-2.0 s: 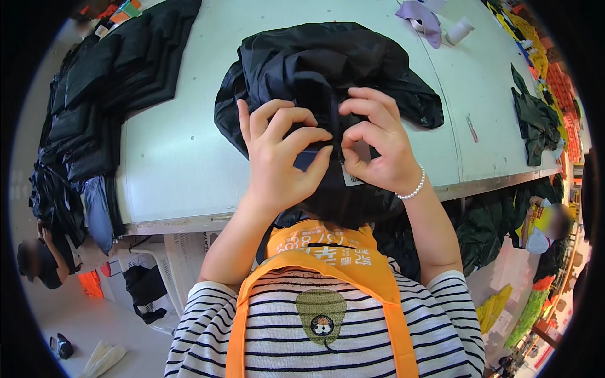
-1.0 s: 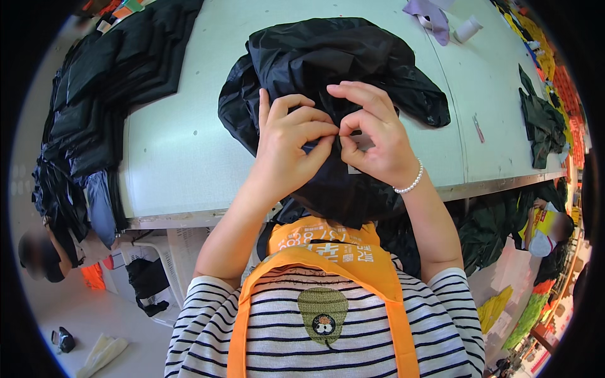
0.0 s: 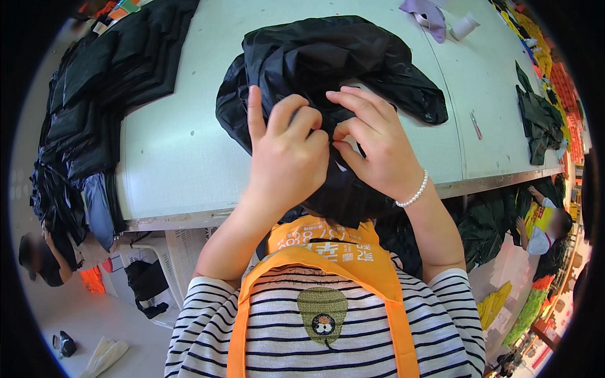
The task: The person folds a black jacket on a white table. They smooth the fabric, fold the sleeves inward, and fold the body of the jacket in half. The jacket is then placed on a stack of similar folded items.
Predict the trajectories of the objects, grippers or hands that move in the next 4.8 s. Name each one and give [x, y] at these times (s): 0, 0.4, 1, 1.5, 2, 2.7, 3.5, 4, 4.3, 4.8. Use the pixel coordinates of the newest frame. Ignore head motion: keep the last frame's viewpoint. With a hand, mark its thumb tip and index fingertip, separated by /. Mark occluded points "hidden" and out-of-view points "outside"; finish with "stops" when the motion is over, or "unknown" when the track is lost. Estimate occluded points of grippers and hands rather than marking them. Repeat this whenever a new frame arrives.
black fabric strip with white label: [340, 163] [341, 167] [358, 150] [344, 143] [347, 144] [346, 145] [340, 149] [336, 143] [339, 157] [326, 160]
left hand: [318, 139]/[317, 140] [319, 155]/[317, 148] [321, 140]/[319, 134] [317, 129]/[314, 129] [329, 125]/[322, 127] [318, 120]/[313, 120] [316, 126]/[314, 126] [303, 125]/[304, 121] [309, 142]/[311, 137] [308, 144]/[307, 138]
right hand: [344, 142]/[347, 138] [344, 154]/[350, 152] [349, 140]/[353, 139] [341, 133]/[342, 127] [354, 129]/[357, 126] [351, 126]/[355, 120] [347, 136]/[351, 129] [362, 122]/[362, 118] [343, 132]/[345, 123] [338, 142]/[344, 134]

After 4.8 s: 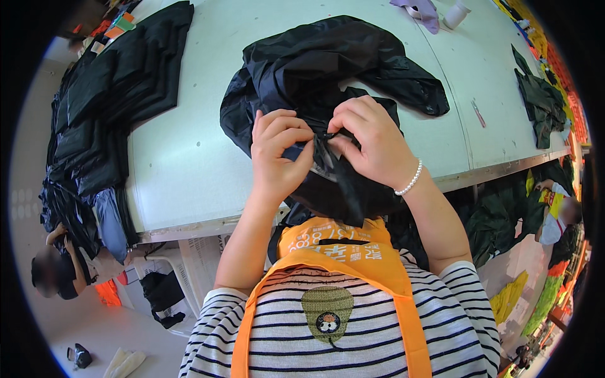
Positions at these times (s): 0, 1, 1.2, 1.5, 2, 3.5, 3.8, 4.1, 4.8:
black jacket: [323, 94] [320, 111] [332, 123] [346, 131] [323, 131] [273, 179] [264, 185] [260, 210] [331, 205]
black fabric strip with white label: [327, 159] [369, 106] [442, 130] [473, 206] hidden hidden hidden hidden hidden
left hand: [309, 145]/[307, 139] [297, 156]/[302, 133] [232, 143]/[235, 116] [235, 158]/[235, 124] [293, 215]/[274, 193] [177, 287]/[186, 278] [180, 286]/[164, 284] [194, 222]/[163, 180] [371, 241]/[370, 220]
right hand: [337, 140]/[342, 132] [379, 104]/[367, 110] [454, 126]/[446, 129] [471, 214]/[471, 212] [401, 179]/[397, 173] [374, 107]/[372, 109] [358, 65]/[345, 60] outside [356, 298]/[396, 241]

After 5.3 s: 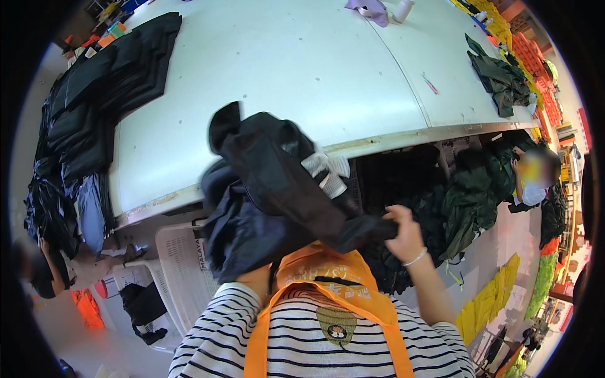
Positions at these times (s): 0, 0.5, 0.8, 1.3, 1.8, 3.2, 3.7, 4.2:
black jacket: [279, 194] [425, 326] [313, 132] [270, 84] [274, 111] [261, 104] stops
left hand: [251, 184]/[260, 188] [94, 295]/[104, 281] unknown
right hand: [384, 231]/[389, 208] [539, 176]/[541, 167] [490, 14]/[477, 5] [333, 1]/[349, 4] [293, 43]/[294, 40] [292, 65]/[295, 64] [283, 81]/[276, 80] [332, 81]/[330, 80]

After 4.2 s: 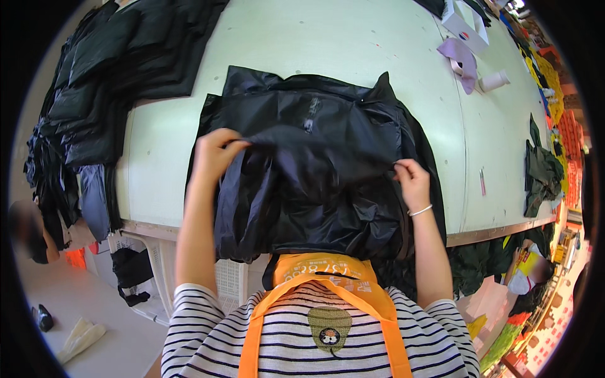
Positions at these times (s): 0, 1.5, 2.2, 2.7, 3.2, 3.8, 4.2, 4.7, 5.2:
left hand: [244, 142]/[240, 140] [315, 198]/[307, 170] [241, 129]/[240, 131] [309, 145]/[319, 127] [306, 158]/[315, 141] [308, 166]/[310, 156] [312, 159]/[313, 147] [311, 135]/[310, 125] [308, 121]/[308, 112]
right hand: [397, 168]/[394, 165] [394, 139]/[409, 133] [377, 150]/[389, 144] [311, 158]/[309, 144] [317, 193]/[311, 176] [312, 154]/[313, 140] [315, 143]/[319, 140] [318, 130]/[321, 129] [317, 124]/[317, 122]

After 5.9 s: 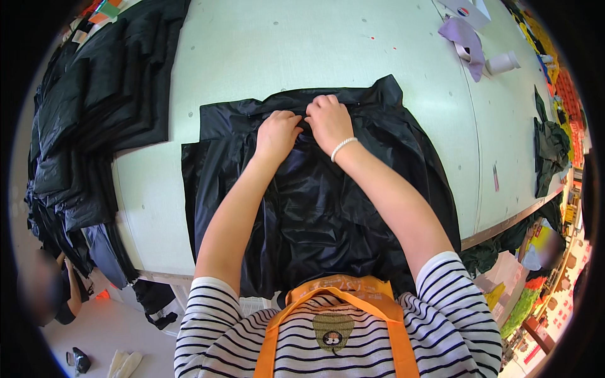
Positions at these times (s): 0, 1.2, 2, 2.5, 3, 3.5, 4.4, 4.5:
black jacket: [320, 194] [318, 185] [324, 186] [327, 187] stops
left hand: [300, 130]/[298, 118] [258, 115]/[262, 106] [339, 114]/[334, 102] [355, 98]/[345, 98] [353, 93]/[346, 99] [350, 97]/[346, 98] [230, 126]/[209, 124] [218, 134]/[192, 135]
right hand: [306, 120]/[311, 114] [307, 97]/[312, 91] [349, 104]/[342, 93] [364, 100]/[366, 98] [362, 99]/[364, 100] [359, 102]/[361, 99] [413, 111]/[415, 105] [432, 116]/[434, 107]

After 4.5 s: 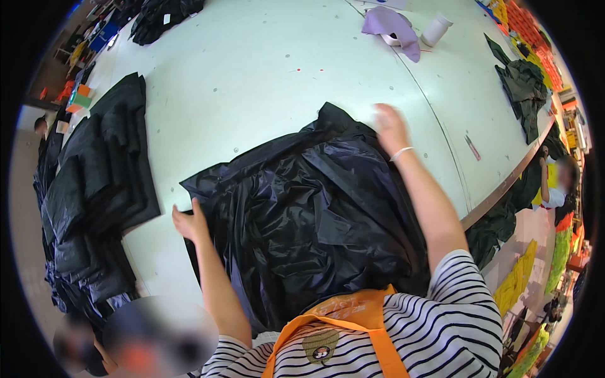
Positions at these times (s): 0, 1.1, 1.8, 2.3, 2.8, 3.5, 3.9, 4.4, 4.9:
black jacket: [307, 222] [286, 248] [266, 274] [271, 268] [300, 231] [317, 232] [322, 232] [325, 241] [324, 243]
pink thread snips: [473, 147] [344, 187] [162, 306] [217, 231] [353, 130] [367, 139] [384, 138] [376, 147] [362, 152]
left hand: [199, 197]/[180, 202] [193, 242]/[193, 233] [177, 285]/[178, 274] [180, 266]/[180, 257] [191, 251]/[168, 245] [330, 149]/[293, 110] [344, 157]/[329, 149] [336, 168]/[326, 164] [327, 173]/[321, 169]
right hand: [382, 120]/[381, 111] [350, 182]/[338, 180] [177, 288]/[171, 279] [220, 223]/[225, 204] [342, 135]/[346, 136] [349, 155]/[355, 147] [352, 142]/[350, 144] [350, 156]/[346, 160] [354, 151]/[347, 156]

